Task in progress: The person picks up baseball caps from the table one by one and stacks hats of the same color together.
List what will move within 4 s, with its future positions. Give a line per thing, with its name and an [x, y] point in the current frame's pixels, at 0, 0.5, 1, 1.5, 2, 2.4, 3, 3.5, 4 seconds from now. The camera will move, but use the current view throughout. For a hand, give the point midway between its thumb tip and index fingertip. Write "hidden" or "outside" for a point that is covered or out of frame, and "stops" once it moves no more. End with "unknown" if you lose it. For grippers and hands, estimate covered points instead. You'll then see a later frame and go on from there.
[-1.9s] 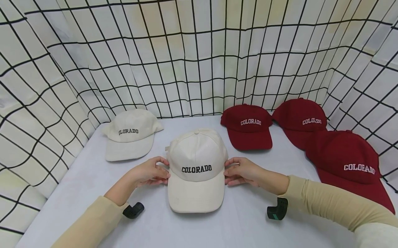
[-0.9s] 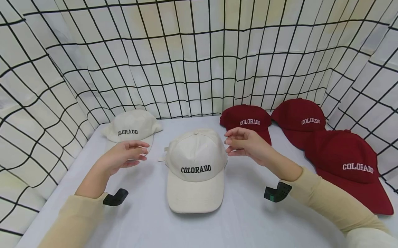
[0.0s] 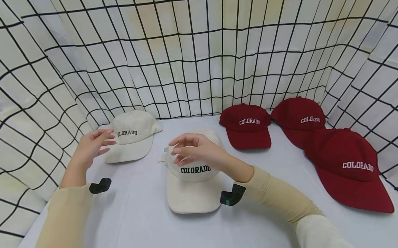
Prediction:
left hand: [108, 132] [98, 134] [93, 139] [97, 137] [99, 139] [100, 140] [101, 142] [99, 145] [99, 145]
right hand: [166, 148] [136, 158] [127, 156] [131, 148] [136, 141] [139, 140] [139, 142] stops

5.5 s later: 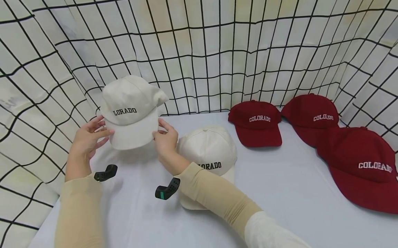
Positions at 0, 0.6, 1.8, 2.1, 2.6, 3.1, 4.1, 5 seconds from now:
white Colorado baseball cap: [131, 112] [135, 102] [158, 96] [165, 97] [179, 99] [185, 102] [199, 112] [203, 120]
left hand: [105, 121] [106, 115] [126, 111] [131, 112] [141, 112] [148, 114] [163, 122] [168, 128]
right hand: [149, 126] [155, 116] [181, 109] [189, 110] [203, 112] [210, 116] [222, 125] [226, 131]

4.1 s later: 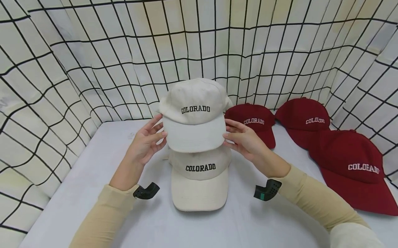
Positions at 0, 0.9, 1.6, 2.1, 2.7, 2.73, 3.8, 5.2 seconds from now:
white Colorado baseball cap: [195, 114] [199, 122] [201, 125] [203, 128] [204, 133] [204, 132] [206, 140] [205, 148]
left hand: [158, 124] [163, 129] [166, 133] [167, 136] [168, 139] [168, 139] [167, 145] [167, 152]
right hand: [217, 127] [221, 133] [222, 136] [224, 139] [227, 145] [227, 146] [224, 151] [224, 160]

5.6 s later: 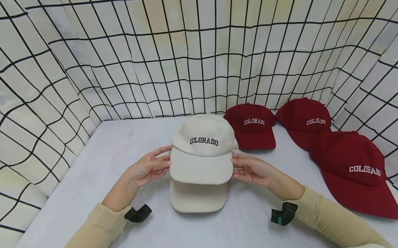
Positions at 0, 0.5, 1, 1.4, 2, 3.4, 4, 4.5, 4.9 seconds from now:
white Colorado baseball cap: [203, 148] [201, 152] [200, 155] [200, 155] [199, 159] [200, 168] stops
left hand: [165, 154] [164, 157] [164, 153] [164, 152] [163, 159] [165, 170] [166, 171] [166, 170] [163, 169]
right hand: [223, 159] [220, 165] [219, 171] [221, 167] [220, 170] [220, 178] [220, 180] [221, 181] [225, 178]

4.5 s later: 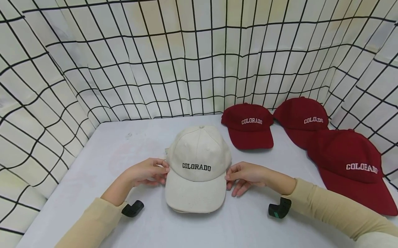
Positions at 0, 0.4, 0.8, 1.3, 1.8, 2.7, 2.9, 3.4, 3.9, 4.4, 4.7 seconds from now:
left hand: [164, 171] [161, 169] [168, 165] [201, 155] [231, 140] [253, 125] [255, 135] [247, 147] [242, 146] [243, 145] [246, 145]
right hand: [219, 180] [223, 177] [229, 172] [243, 157] [256, 138] [265, 129] [266, 131] [265, 139] [265, 138] [267, 135] [268, 131]

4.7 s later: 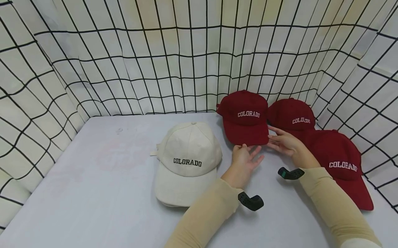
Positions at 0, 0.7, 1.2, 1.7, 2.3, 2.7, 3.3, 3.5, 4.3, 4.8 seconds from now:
red Colorado baseball cap: [244, 118] [248, 120] [253, 123] [254, 128] [254, 137] [255, 142] [257, 151] [257, 153] [255, 159] [255, 160]
left hand: [237, 143] [238, 147] [228, 148] [231, 152] [227, 156] [228, 162] [231, 169] [229, 172] stops
right hand: [258, 130] [266, 131] [272, 134] [273, 139] [274, 147] [275, 153] [277, 160] [276, 163] stops

